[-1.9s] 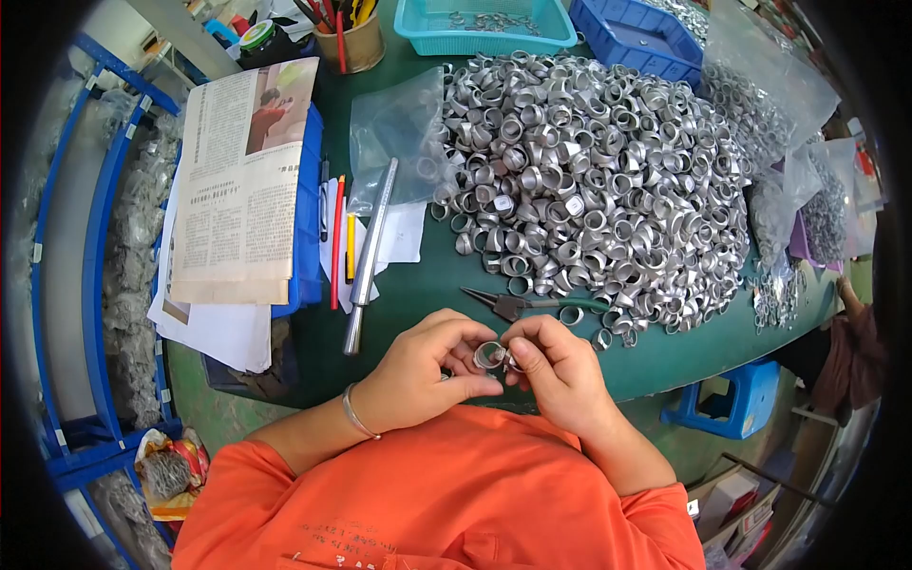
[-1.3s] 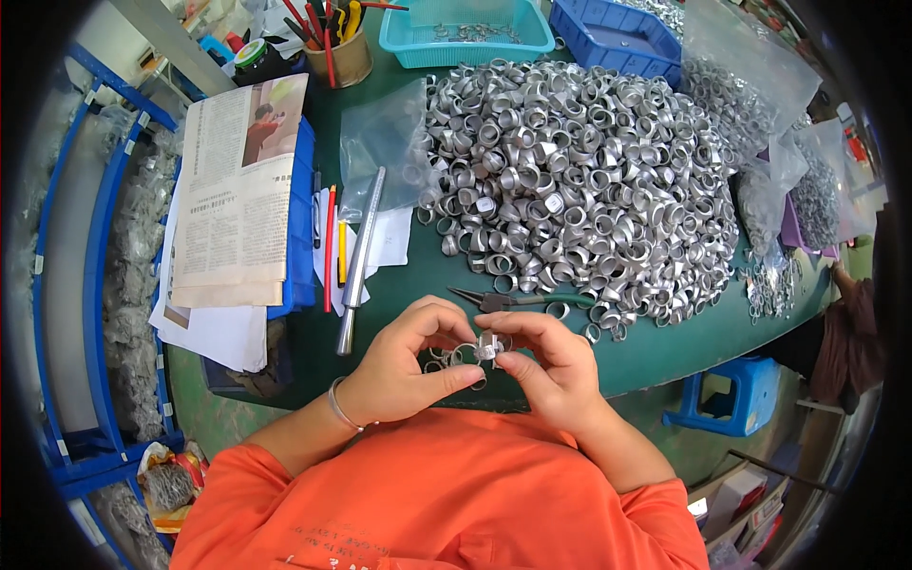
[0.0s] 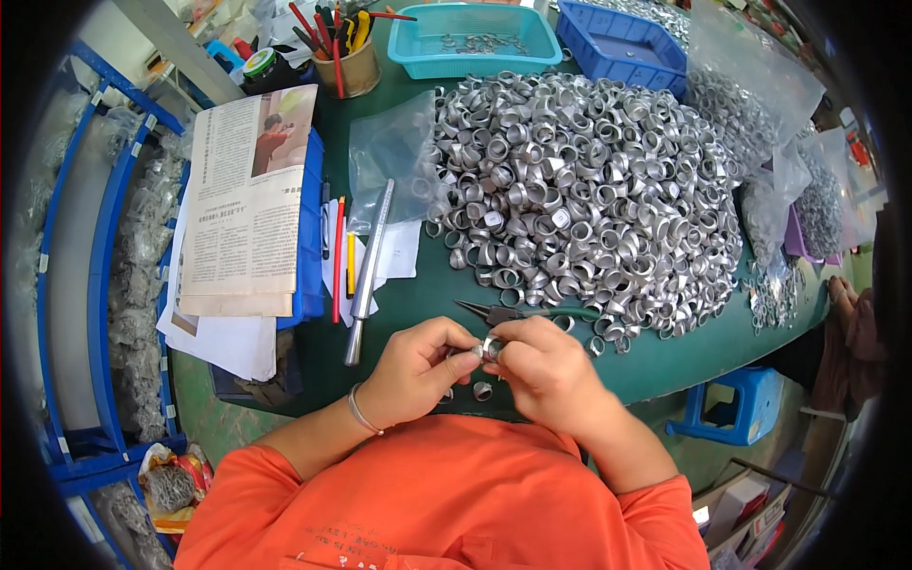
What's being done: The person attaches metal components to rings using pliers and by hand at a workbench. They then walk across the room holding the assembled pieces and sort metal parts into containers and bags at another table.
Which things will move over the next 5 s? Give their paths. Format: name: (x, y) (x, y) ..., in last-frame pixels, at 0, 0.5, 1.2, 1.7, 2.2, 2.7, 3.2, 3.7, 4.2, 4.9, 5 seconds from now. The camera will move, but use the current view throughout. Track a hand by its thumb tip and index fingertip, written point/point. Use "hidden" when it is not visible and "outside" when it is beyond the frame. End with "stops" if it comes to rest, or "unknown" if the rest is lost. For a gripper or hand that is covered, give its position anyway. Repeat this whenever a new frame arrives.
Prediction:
silver square-faced ring: (486, 349) (481, 363) (472, 351) (449, 329) (442, 325) (505, 360) stops
silver wide-band ring: (493, 349) (493, 360) (485, 354) (477, 347) (467, 339) (517, 340) stops
small cluster of silver rings: hidden hidden (457, 379) (457, 379) (457, 379) (457, 379) (425, 344) (441, 348) (438, 345) (427, 355) (430, 361)
left hand: (471, 360)/(471, 350) (473, 371)/(472, 355) (470, 363)/(466, 344) (442, 330)/(445, 296) (449, 346)/(451, 320) (416, 318)/(415, 307) (441, 355)/(426, 335) (431, 360)/(438, 336) (432, 372)/(436, 359) (427, 379)/(431, 373) (432, 382)/(435, 378)
right hand: (503, 359)/(511, 354) (491, 377)/(486, 334) (485, 377)/(498, 354) (493, 339)/(482, 311) (470, 368)/(489, 328) (610, 344)/(608, 338) (502, 413)/(506, 397) (465, 385)/(463, 369) (474, 384)/(470, 371) (610, 350)/(616, 340) (621, 353)/(632, 343)

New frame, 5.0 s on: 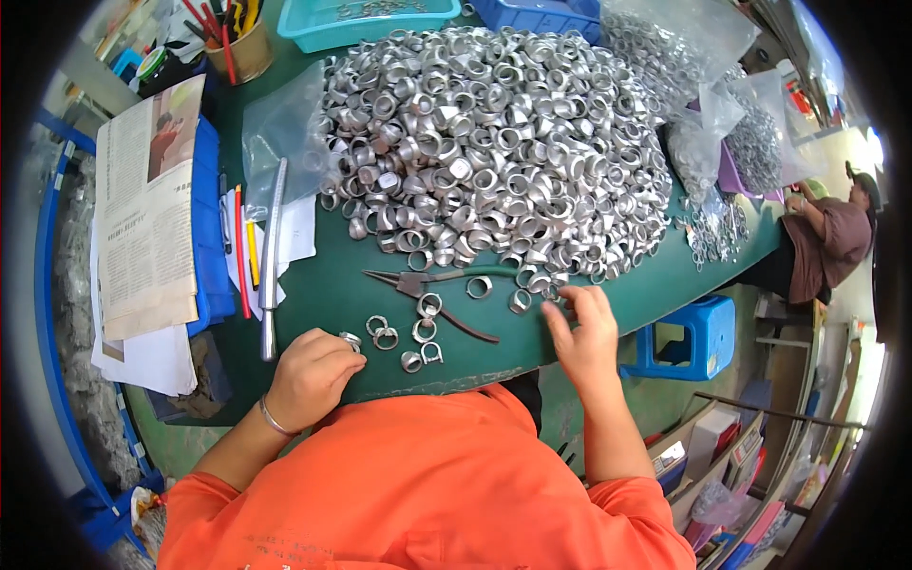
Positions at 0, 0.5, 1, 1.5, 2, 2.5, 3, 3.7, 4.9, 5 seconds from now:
silver square-faced ring: (425, 331) (425, 331) (425, 331) hidden hidden hidden hidden (427, 329) (397, 321) (400, 326)
silver round-faced signet ring: (410, 362) (400, 351) (391, 340) (436, 315) (435, 306) (435, 284) (467, 307) (601, 312) stops
silver signet ring: (559, 299) (569, 316) (594, 312) (695, 279) (813, 135) hidden hidden hidden hidden hidden
small cluster of silver rings: (349, 342) (358, 323) hidden hidden hidden hidden hidden hidden hidden hidden
left hand: (356, 364)/(357, 359) (415, 381)/(419, 358) (391, 341)/(399, 332) (423, 304)/(437, 293) (419, 297)/(427, 288) (421, 291)/(421, 269) (454, 325)/(444, 284) (431, 337)/(430, 308) (396, 330)/(396, 306) (408, 337)/(398, 320)
right hand: (554, 305)/(563, 293) (566, 328)/(565, 317) (589, 329)/(613, 298) (697, 274)/(696, 265) (814, 132)/(816, 127) (798, 134)/(800, 127) (474, 315)/(475, 292) (604, 313)/(604, 304) (495, 297)/(507, 289) (489, 292)/(498, 284)

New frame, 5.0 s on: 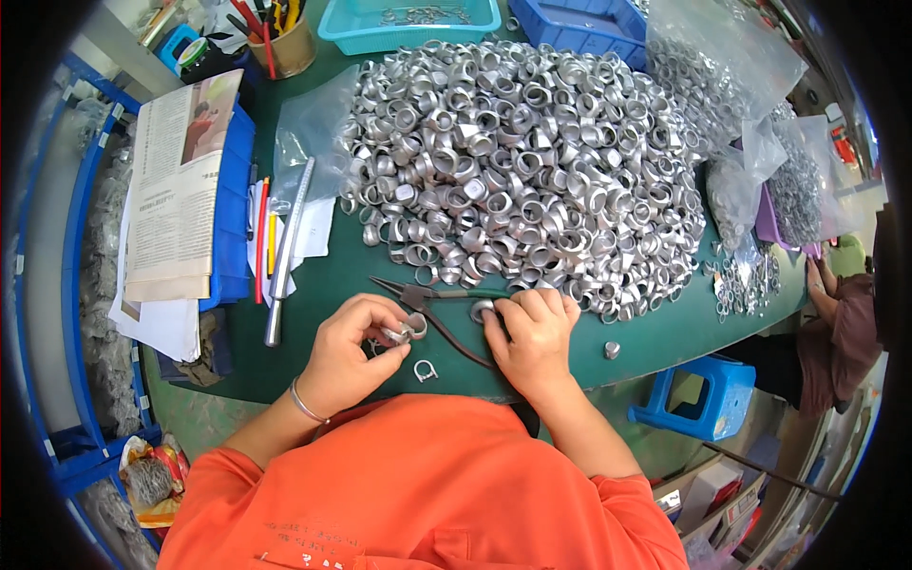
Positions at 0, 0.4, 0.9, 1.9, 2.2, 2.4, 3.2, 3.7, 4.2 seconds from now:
pliers with green and brown handles: (416, 298) (416, 298) (425, 298) (453, 334) (454, 333) (457, 337) (449, 367) (445, 340) (470, 337)
silver square-faced ring: (396, 335) (384, 329) (368, 321) (377, 309) (381, 309) (388, 319) (378, 350) (396, 331) (410, 326)
silver wide-band ring: (415, 326) (409, 330) (389, 302) (394, 292) (397, 291) (396, 295) (398, 318) (411, 302) (425, 298)
left hand: (402, 347)/(394, 329) (397, 341)/(374, 325) (378, 335)/(369, 301) (362, 291)/(369, 289) (362, 284)/(364, 293) (377, 312)/(371, 305) (388, 376)/(380, 299) (410, 357)/(407, 290) (421, 349)/(416, 279)
right hand: (493, 315)/(502, 308) (520, 337)/(521, 321) (469, 338)/(473, 291) (465, 368)/(458, 322) (467, 369)/(460, 318) (470, 365)/(463, 313) (453, 403)/(405, 347) (443, 371)/(432, 306) (453, 359)/(451, 304)

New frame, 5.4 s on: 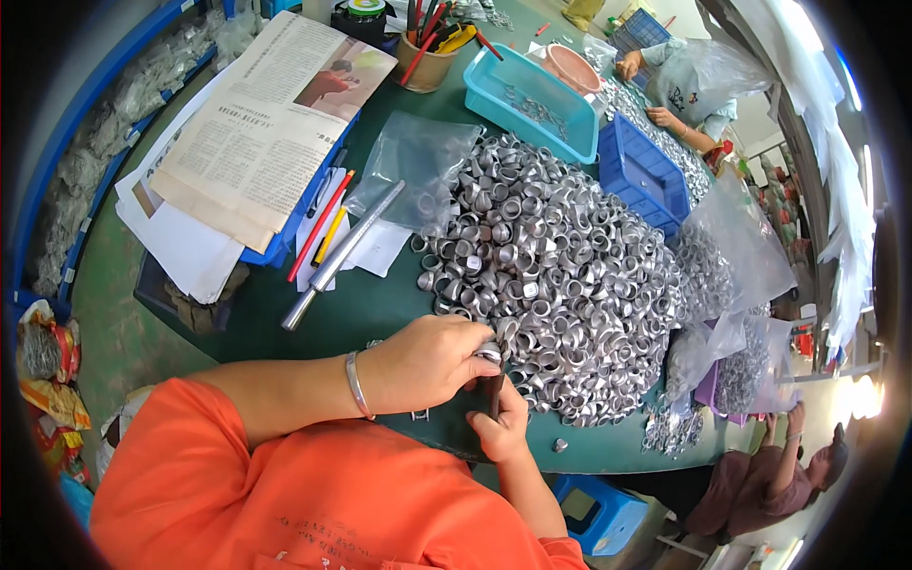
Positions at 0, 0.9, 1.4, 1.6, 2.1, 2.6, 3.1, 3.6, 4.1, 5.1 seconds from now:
pliers with green and brown handles: (492, 389) (491, 374) (481, 403) (479, 411) (471, 430) (478, 423) (476, 414) (464, 427) (480, 406) (475, 387)
silver square-faced ring: (486, 356) (464, 330) (455, 357) (450, 377) (457, 388) (468, 388) (456, 378) (458, 378) (457, 370) hidden
silver wide-band ring: hidden hidden (473, 332) (465, 366) (471, 377) (479, 375) (469, 365) (467, 362) (475, 351) hidden
left hand: (488, 367)/(486, 346) (468, 339)/(465, 326) (466, 368)/(481, 314) (460, 392)/(473, 347) (474, 405)/(472, 371) (476, 405)/(484, 363) (463, 403)/(473, 358) (465, 408)/(476, 365) (472, 408)/(484, 347) (438, 345)/(465, 327)
right hand: (474, 415)/(478, 359) (482, 421)/(507, 356) (472, 442)/(473, 377) (472, 447)/(466, 382) (445, 450)/(443, 401) (457, 439)/(448, 402) (469, 438)/(446, 411) (459, 463)/(430, 426) (473, 435)/(459, 398) (455, 408)/(442, 363)

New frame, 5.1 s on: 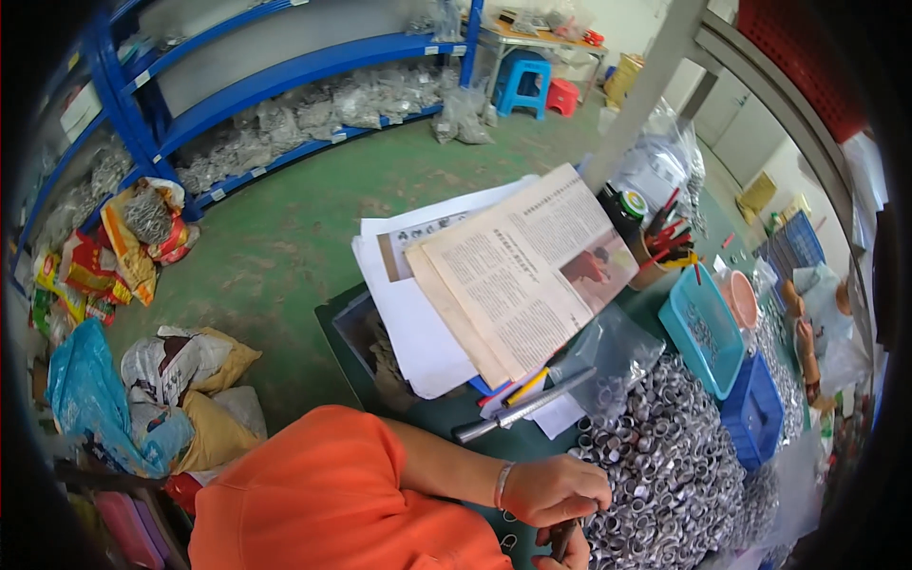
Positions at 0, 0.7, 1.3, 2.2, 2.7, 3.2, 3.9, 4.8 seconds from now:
pliers with green and brown handles: (560, 539) (571, 538) (592, 541) (578, 534) (556, 551) (564, 543) (560, 559) (549, 542)
silver square-faced ring: hidden hidden (614, 515) (605, 500) hidden hidden hidden (558, 516)
left hand: (589, 512)/(603, 504) (613, 500)/(608, 500) (298, 177)/(293, 182) (492, 317)/(499, 288) (583, 540)/(607, 504) (580, 516)/(557, 507) (573, 532)/(560, 522) (550, 531)/(559, 505)
right hand: (536, 547)/(546, 512) (546, 552)/(557, 520) (576, 552)/(586, 528) (550, 553)/(564, 524) (534, 562)/(556, 524) (540, 558)/(557, 526) outside/(538, 559) outside/(542, 541)

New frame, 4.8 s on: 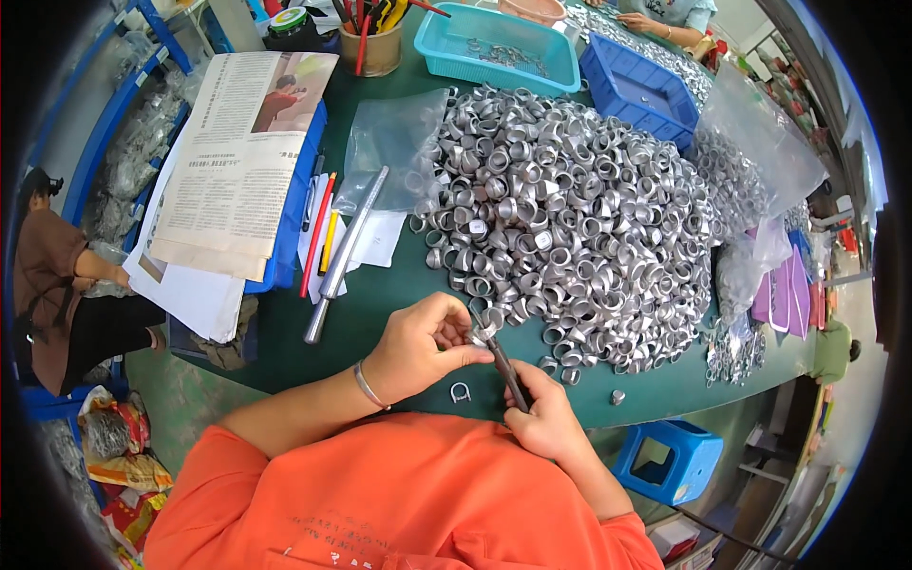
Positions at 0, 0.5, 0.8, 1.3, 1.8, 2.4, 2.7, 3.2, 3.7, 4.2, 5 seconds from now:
pliers with green and brown handles: (503, 366) (479, 355) (458, 330) stops
silver square-faced ring: (476, 336) (424, 328) (418, 324) hidden hidden (440, 297) (406, 291) (398, 313) (405, 313) (438, 333) (435, 327)
silver wide-band ring: (490, 321) (462, 332) (458, 338) (469, 328) (460, 311) (498, 294) (523, 331) (522, 378) (524, 376) hidden hidden
left hand: (483, 357)/(465, 325) (428, 320)/(431, 312) (417, 313)/(414, 308) (437, 318)/(453, 295) (459, 331)/(460, 298) (434, 295)/(440, 281) (392, 285)/(403, 282) (394, 295)/(402, 287) (408, 326)/(414, 306) (428, 346)/(426, 331) (429, 348)/(433, 318)
right hand: (513, 410)/(505, 365) (492, 381)/(514, 342) (464, 353)/(471, 325) (470, 343)/(474, 330) (473, 320)/(475, 307) (502, 292)/(491, 276) (525, 330)/(522, 317) (537, 381)/(531, 370) (597, 451)/(598, 446) (499, 354)/(494, 330) (459, 352)/(463, 319)

